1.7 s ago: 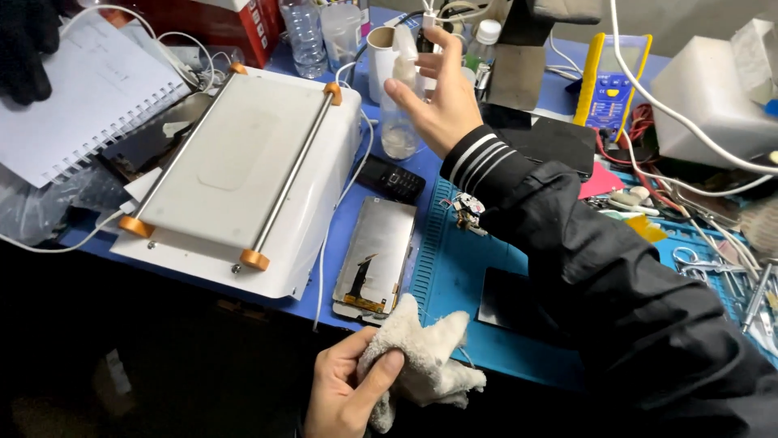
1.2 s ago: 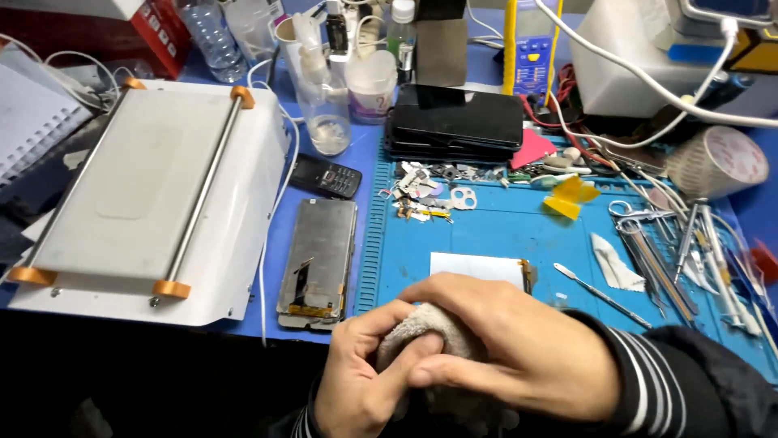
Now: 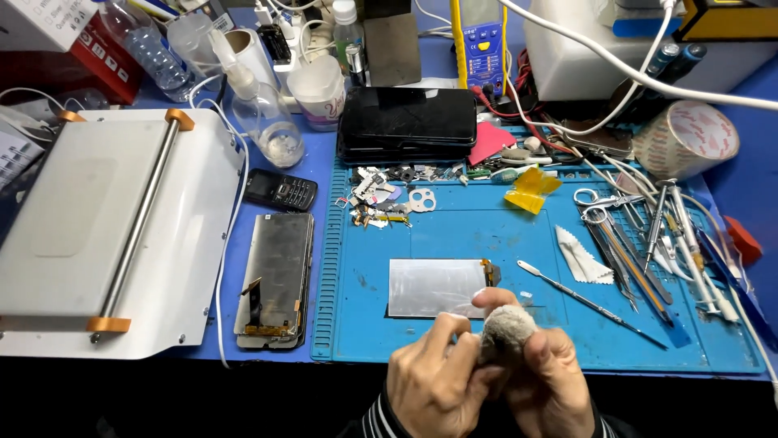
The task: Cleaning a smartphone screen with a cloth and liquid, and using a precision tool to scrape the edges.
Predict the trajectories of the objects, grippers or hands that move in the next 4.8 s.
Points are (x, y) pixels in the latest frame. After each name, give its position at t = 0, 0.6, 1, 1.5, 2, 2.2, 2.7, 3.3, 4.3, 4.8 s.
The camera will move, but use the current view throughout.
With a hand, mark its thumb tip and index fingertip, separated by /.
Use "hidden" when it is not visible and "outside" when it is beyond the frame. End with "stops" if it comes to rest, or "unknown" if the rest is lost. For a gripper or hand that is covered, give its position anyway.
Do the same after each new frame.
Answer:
grey-white terry cloth: (507, 337) (569, 305) (547, 272) (540, 287) (517, 281) (511, 280) (506, 272) (506, 284) (531, 274) (506, 278)
left hand: (499, 361)/(478, 349) (493, 353)/(478, 294) (506, 376)/(485, 267) (484, 299)/(486, 260) (484, 303)/(482, 262) (481, 304)/(483, 262) (490, 321)/(484, 266) (485, 310)/(484, 266) (509, 356)/(484, 265) (508, 358)/(485, 264)
right hand: (539, 341)/(497, 353) (561, 292)/(566, 275) (534, 288)/(534, 271) (538, 314)/(520, 283) (521, 294)/(512, 278) (529, 310)/(514, 285) (522, 278)/(514, 270) (527, 293)/(526, 285) (565, 303)/(521, 272) (526, 287)/(513, 276)

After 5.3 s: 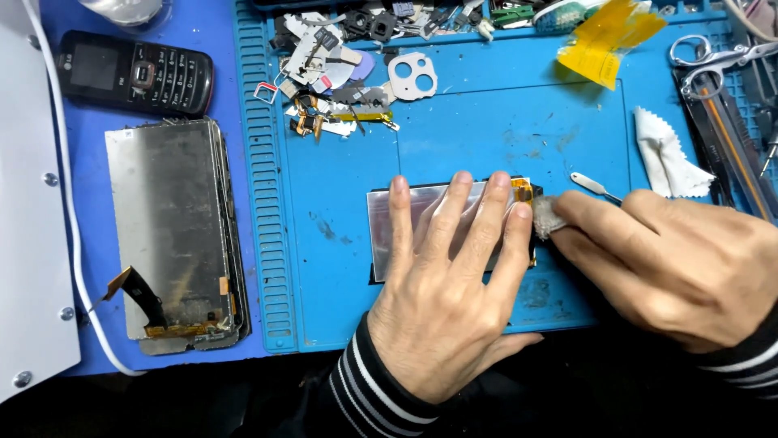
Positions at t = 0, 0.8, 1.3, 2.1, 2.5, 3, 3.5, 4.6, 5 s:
grey-white terry cloth: (548, 217) outside outside outside outside outside outside stops
smartphone screen panel with silver backing: (452, 231) (454, 226) (458, 234) (462, 232) (460, 232) (461, 233) (471, 228) (466, 223) (463, 223)
thin metal scraper tool: (598, 190) (598, 190) (598, 190) (598, 190) (598, 190) (598, 190) (755, 233) outside (759, 247)
left hand: (538, 334)/(522, 208) (537, 339)/(537, 209) (546, 349)/(543, 216) (544, 346)/(550, 214) (546, 346)/(549, 214) (546, 345)/(550, 216) (554, 341)/(556, 208) (552, 329)/(552, 206) (552, 329)/(548, 208)
right hand: (580, 226)/(571, 220) outside outside outside outside outside (712, 240)/(748, 235) (668, 230)/(721, 234) (650, 247)/(709, 215)

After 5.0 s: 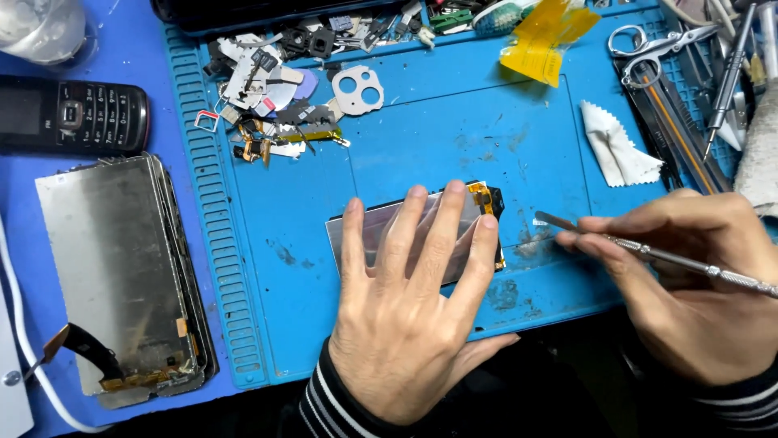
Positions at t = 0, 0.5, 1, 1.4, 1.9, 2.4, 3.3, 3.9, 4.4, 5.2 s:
thin metal scraper tool: (669, 258) (626, 287) (619, 294) (623, 295) stops
left hand: (514, 337)/(492, 220) (516, 334)/(489, 224) (491, 272)/(484, 229) (521, 311)/(484, 227) (522, 327)/(485, 229) (522, 327)/(486, 229) (523, 326)/(485, 229) (513, 335)/(485, 229) (510, 342)/(486, 230) (507, 343)/(486, 231)
right hand: (598, 246)/(646, 213) (541, 251)/(591, 271) (533, 266)/(578, 273) (530, 259)/(572, 265) (523, 260)/(562, 272) (523, 256)/(561, 264) (528, 263)/(572, 267) (521, 242)/(560, 255) (522, 238)/(564, 257) (523, 235)/(563, 251)

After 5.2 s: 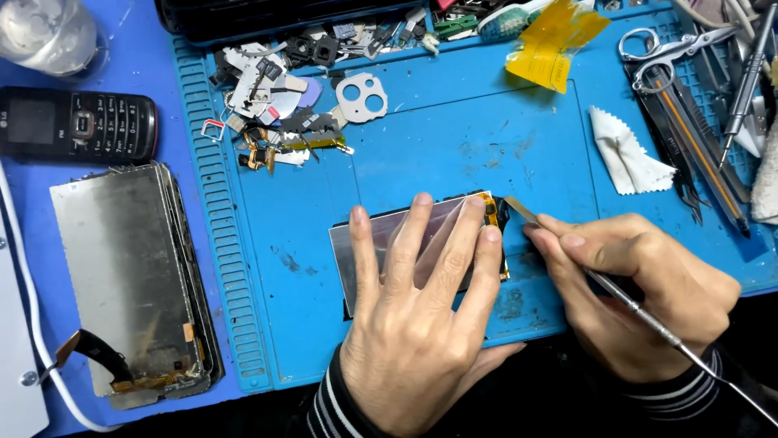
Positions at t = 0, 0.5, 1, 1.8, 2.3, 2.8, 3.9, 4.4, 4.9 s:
right hand: (535, 240)/(576, 258) (536, 259)/(569, 263) (537, 257)/(572, 268) (541, 242)/(584, 257) (542, 250)/(590, 268) (539, 248)/(582, 255) (536, 245)/(573, 249) (536, 249)/(574, 254) (538, 242)/(578, 257)

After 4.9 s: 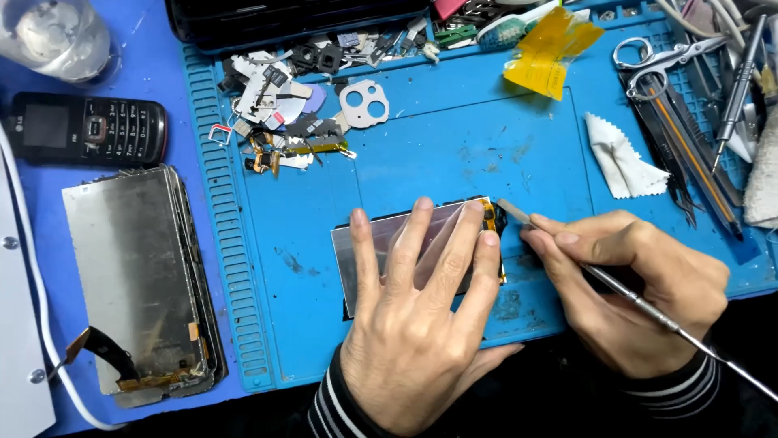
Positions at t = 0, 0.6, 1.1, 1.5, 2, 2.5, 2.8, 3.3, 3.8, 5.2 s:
smartphone screen panel with silver backing: (418, 252) (418, 251) (420, 250) (430, 250) (431, 256) (431, 256) (430, 252) (435, 252) (434, 258) (426, 249)
thin metal scraper tool: (636, 298) (636, 295) (642, 294) (641, 306) (610, 302) (585, 286) (591, 284) (603, 285) (621, 288) (663, 248)
left hand: (513, 349)/(495, 241) (514, 346)/(494, 239) (518, 345)/(498, 234) (498, 287)/(462, 198) (503, 291)/(457, 192) (507, 301)/(438, 212) (507, 291)/(444, 208) (511, 291)/(451, 210) (517, 292)/(457, 212) (519, 286)/(458, 196)
right hand: (534, 245)/(573, 258) (536, 250)/(575, 257) (539, 245)/(588, 255) (535, 246)/(576, 253) (537, 258)/(567, 269) (532, 254)/(554, 272) (534, 252)/(558, 264) (542, 249)/(571, 262) (551, 247)/(588, 266) (559, 225)/(615, 226)

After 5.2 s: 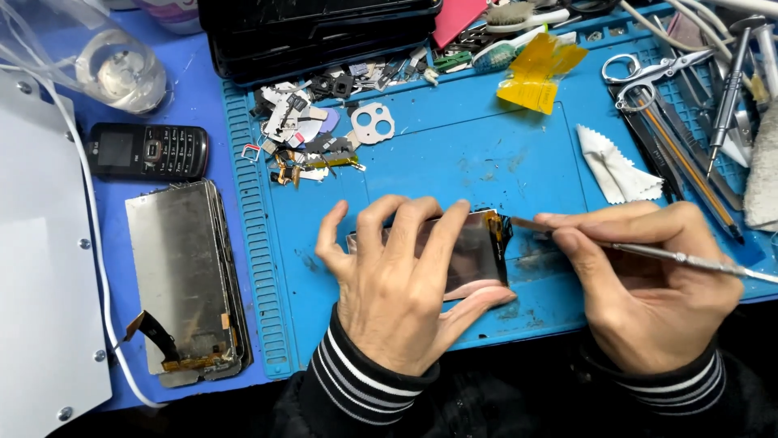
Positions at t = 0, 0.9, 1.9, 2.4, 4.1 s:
grey-white terry cloth: (763, 176) (763, 176) (763, 176) hidden (677, 334)
smartphone screen panel with silver backing: (432, 255) (432, 259) (439, 254) (395, 276) (334, 327)
thin metal scraper tool: (656, 253) (639, 254) (648, 259) (658, 274) (555, 340)
left hand: (520, 291)/(460, 207) (517, 299)/(468, 214) (477, 302)/(472, 228) (500, 356)/(485, 255) outside/(473, 329)
right hand: (558, 234)/(608, 233) (566, 231)/(616, 226) (543, 248)/(582, 232) (581, 242)/(606, 204) (683, 352)/(647, 340)

